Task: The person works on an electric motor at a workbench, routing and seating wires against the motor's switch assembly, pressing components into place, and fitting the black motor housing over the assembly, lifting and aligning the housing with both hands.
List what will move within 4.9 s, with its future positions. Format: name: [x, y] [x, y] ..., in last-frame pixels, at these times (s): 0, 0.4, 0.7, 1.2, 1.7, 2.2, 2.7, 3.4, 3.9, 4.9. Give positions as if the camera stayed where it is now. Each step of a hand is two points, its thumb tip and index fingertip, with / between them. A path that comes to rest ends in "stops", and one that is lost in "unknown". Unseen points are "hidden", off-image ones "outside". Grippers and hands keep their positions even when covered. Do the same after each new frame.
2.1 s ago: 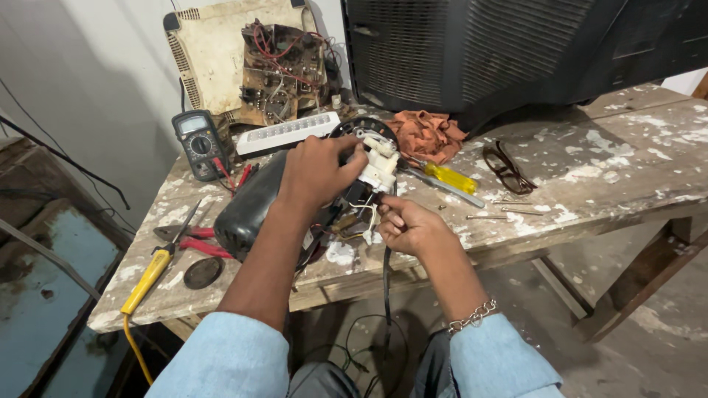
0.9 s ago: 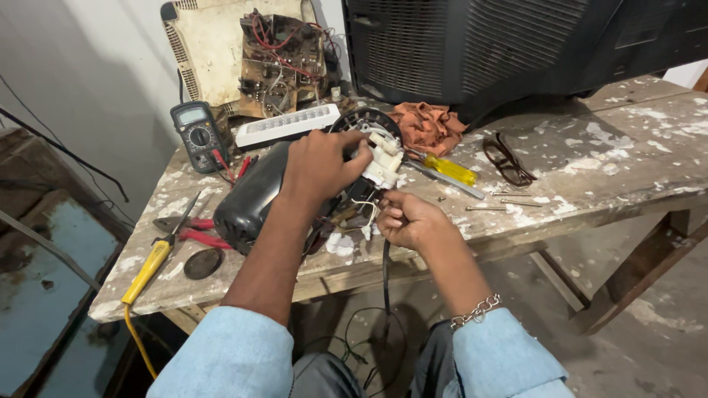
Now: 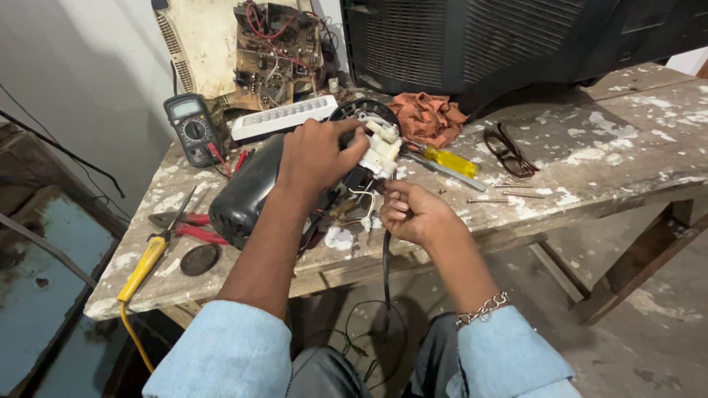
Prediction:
electric motor with white plastic switch assembly: [372, 150] [374, 151] [375, 151] [374, 151] [377, 152] [376, 151] [375, 150] [376, 151] [375, 149] [358, 134]
left hand: [363, 138]/[360, 124] [363, 135]/[362, 125] [363, 138]/[362, 125] [364, 136]/[364, 124] [364, 137]/[363, 126] [364, 135]/[362, 124] [363, 133]/[362, 122] [364, 135]/[363, 122] [363, 132]/[361, 122] [335, 100]/[337, 110]
right hand: [387, 182]/[393, 189] [385, 185]/[393, 190] [386, 185]/[394, 193] [384, 183]/[392, 188] [385, 185]/[394, 193] [382, 186]/[387, 190] [386, 184]/[391, 189] [392, 179]/[395, 186] [384, 180]/[393, 187] [376, 166]/[380, 156]

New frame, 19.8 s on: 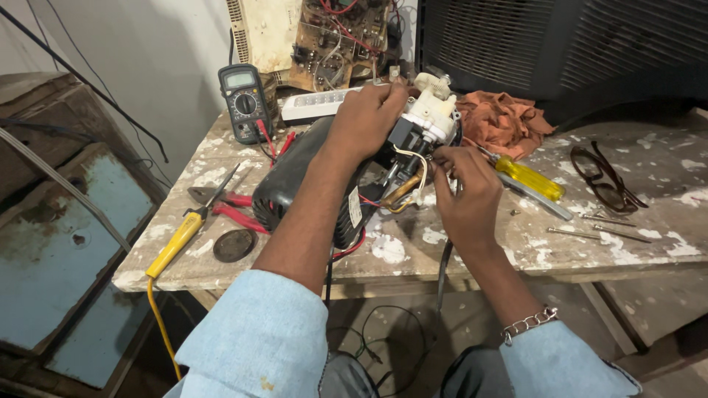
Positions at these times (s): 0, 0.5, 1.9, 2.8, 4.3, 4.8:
electric motor with white plastic switch assembly: [426, 121] [427, 126] [451, 164] [457, 170] [431, 142] [432, 140]
long thin metal screw: hidden hidden hidden hidden [505, 210] [521, 180]
left hand: [402, 90]/[400, 96] [408, 94]/[402, 110] [455, 141]/[438, 151] [461, 156]/[449, 155] [423, 111]/[423, 119] [417, 113]/[422, 118]
right hand: [436, 165]/[438, 154] [434, 173]/[443, 156] [441, 204]/[441, 206] [441, 219]/[443, 222] [506, 230]/[503, 226] [517, 207]/[517, 201]

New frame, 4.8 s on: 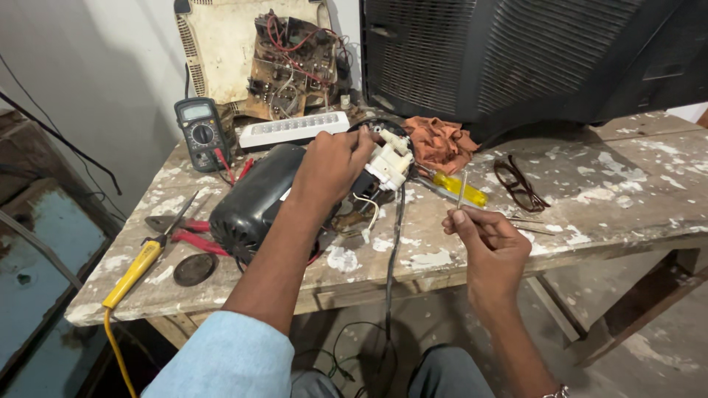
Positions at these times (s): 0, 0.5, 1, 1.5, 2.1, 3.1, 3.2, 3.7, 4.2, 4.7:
electric motor with white plastic switch assembly: [383, 161] [383, 162] [381, 161] [375, 162] [375, 162] [379, 162] [380, 162] [387, 168] [399, 180] [388, 185]
long thin metal screw: [461, 192] [474, 192] [542, 176] [505, 229] hidden [492, 231] [492, 232] hidden hidden hidden
left hand: [367, 137]/[373, 142] [368, 132]/[375, 139] [364, 131]/[371, 139] [359, 130]/[368, 138] [358, 132]/[367, 140] [362, 134]/[369, 140] [364, 138]/[369, 137] [376, 143]/[372, 150] [403, 188]/[397, 181] [411, 204]/[405, 186]
right hand: [459, 217]/[460, 211] [473, 210]/[475, 194] [543, 201]/[540, 197] [518, 229]/[517, 231] [477, 239]/[483, 234] [494, 236]/[498, 227] [492, 234]/[496, 225] [448, 183]/[435, 181] [444, 173]/[424, 169] [416, 190]/[406, 186]

